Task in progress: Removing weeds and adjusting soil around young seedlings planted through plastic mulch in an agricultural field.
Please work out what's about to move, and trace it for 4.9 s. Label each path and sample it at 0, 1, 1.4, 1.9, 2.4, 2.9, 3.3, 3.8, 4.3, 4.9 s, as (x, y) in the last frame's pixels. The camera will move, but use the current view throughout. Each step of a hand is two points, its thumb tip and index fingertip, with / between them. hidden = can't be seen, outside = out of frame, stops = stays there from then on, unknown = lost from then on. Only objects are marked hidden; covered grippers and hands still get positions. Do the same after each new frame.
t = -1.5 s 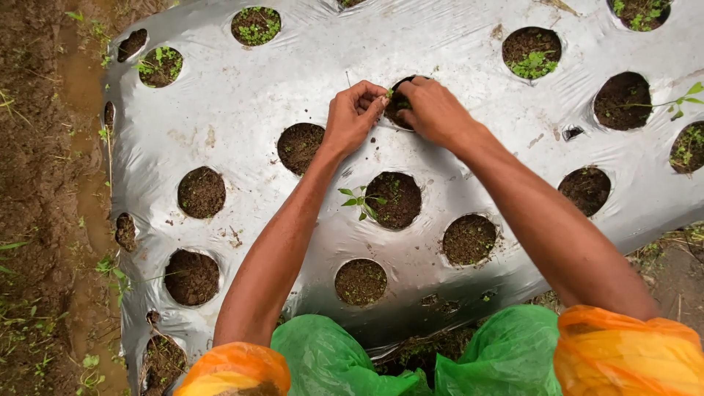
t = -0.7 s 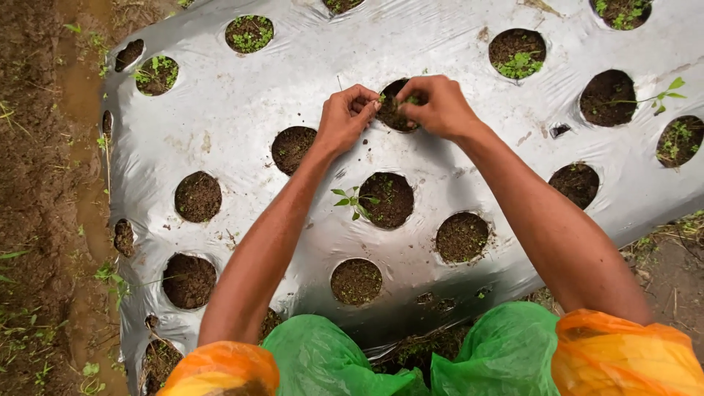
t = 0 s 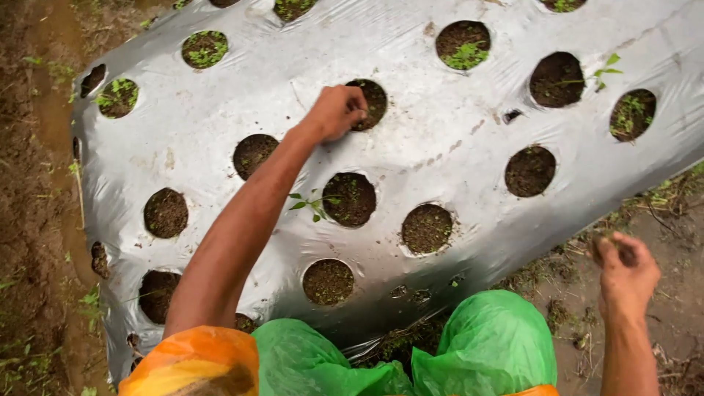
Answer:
left hand: (366, 114)/(364, 114) (513, 306)/(516, 302) (526, 296)/(522, 299) outside outside (625, 124)/(629, 114) (607, 134)/(605, 126) (628, 121)/(626, 122) (624, 116)/(635, 113) (624, 115)/(639, 110)
right hand: (602, 244)/(608, 237) (543, 312)/(569, 300) (548, 323)/(546, 328) (637, 266)/(637, 269) (667, 184)/(667, 177) (669, 117)/(670, 106) (650, 118)/(651, 117) (617, 135)/(623, 120) (630, 113)/(644, 98) (627, 107)/(630, 102)

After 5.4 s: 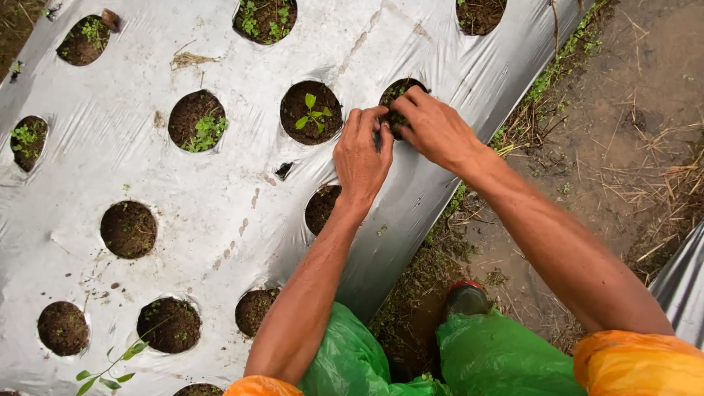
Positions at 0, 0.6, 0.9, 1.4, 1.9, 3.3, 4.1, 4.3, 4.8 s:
right hand: (403, 130)/(399, 114) (401, 103)/(405, 90) (414, 112)/(414, 105) (414, 109)/(406, 100) (410, 133)/(400, 121) (405, 108)/(403, 96) (400, 100)/(405, 80) (408, 102)/(405, 91) (405, 104)/(398, 82)

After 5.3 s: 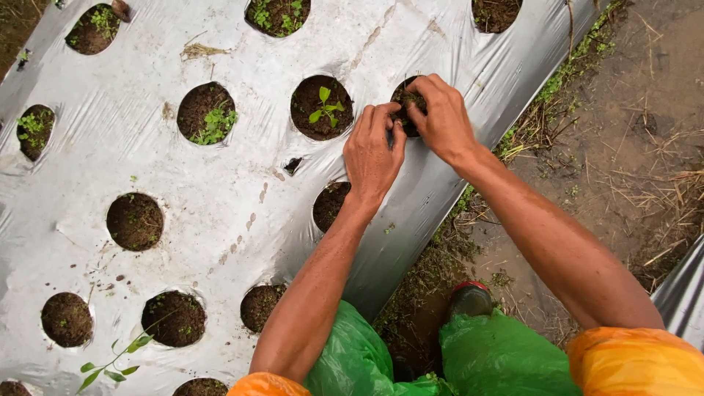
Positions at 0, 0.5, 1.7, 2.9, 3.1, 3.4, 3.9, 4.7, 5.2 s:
right hand: (412, 103)/(408, 95) (427, 110)/(421, 101) (426, 128)/(420, 114) (419, 110)/(415, 98) (429, 106)/(421, 91) (416, 117)/(412, 98) (412, 125)/(410, 114) (414, 117)/(407, 102) (421, 127)/(418, 111)

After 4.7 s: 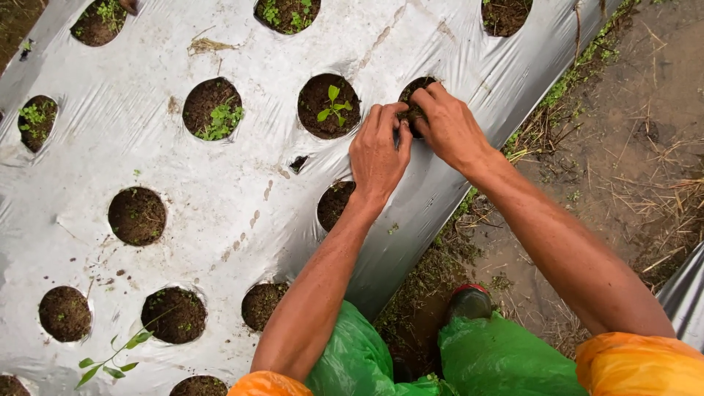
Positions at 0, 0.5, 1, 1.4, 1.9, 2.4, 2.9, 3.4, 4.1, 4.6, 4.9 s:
sparse weed clump with soil: (415, 110) (417, 111) (418, 111) (498, 110) hidden hidden hidden hidden hidden hidden hidden
left hand: (398, 120)/(405, 108) (398, 119)/(404, 109) (398, 121)/(405, 108) (402, 121)/(408, 109) (404, 123)/(410, 112) (407, 162)/(405, 141) (211, 156)/(194, 143) (204, 145)/(204, 145) (206, 138)/(206, 140) (195, 135)/(196, 132) (210, 133)/(208, 134)
right hand: (420, 118)/(413, 103) (427, 128)/(424, 112) (424, 121)/(421, 111) (498, 106)/(503, 98) (529, 225)/(541, 191) (499, 204)/(516, 217) (254, 137)/(253, 133) (231, 104)/(229, 108) (225, 106)/(227, 109) (218, 109)/(216, 111) (225, 108)/(223, 109)

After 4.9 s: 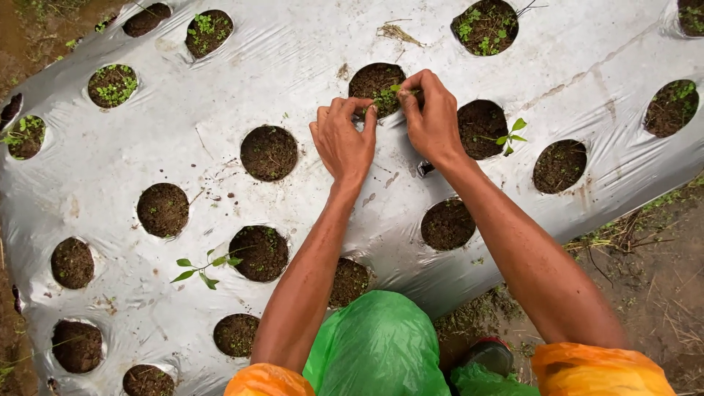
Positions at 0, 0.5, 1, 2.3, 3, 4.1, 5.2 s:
leafy bright green weed clump: (385, 99) (379, 102) (375, 102) (372, 103) (375, 100) (366, 101) (368, 101)
left hand: (373, 106)/(369, 106) (372, 102)/(367, 101) (367, 104)/(364, 100) (355, 112)/(361, 100) stops
right hand: (402, 92)/(402, 92) (391, 102)/(389, 101) (389, 102)/(384, 100) (386, 103)/(377, 97) (394, 98)/(384, 94) (382, 106)/(376, 103) (387, 110)/(381, 101)

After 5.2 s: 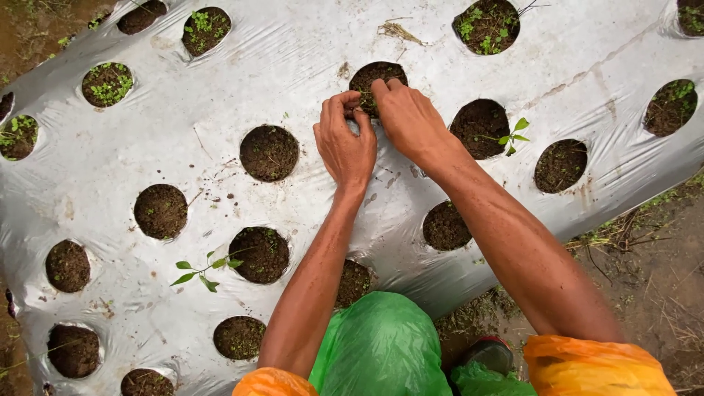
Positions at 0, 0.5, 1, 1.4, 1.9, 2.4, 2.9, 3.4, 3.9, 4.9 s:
leafy bright green weed clump: (368, 100) (365, 100) (380, 101) (382, 97) (368, 99) (370, 98) (364, 99) (378, 103) (384, 89) (450, 128)
right hand: (388, 109)/(382, 100) (376, 110)/(372, 100) (394, 98)/(389, 103) (395, 90)/(387, 99) (393, 112)/(381, 107) (388, 109)/(385, 103) (367, 109)/(363, 97) (377, 116)/(381, 94) (394, 87)/(390, 82) (444, 125)/(436, 132)

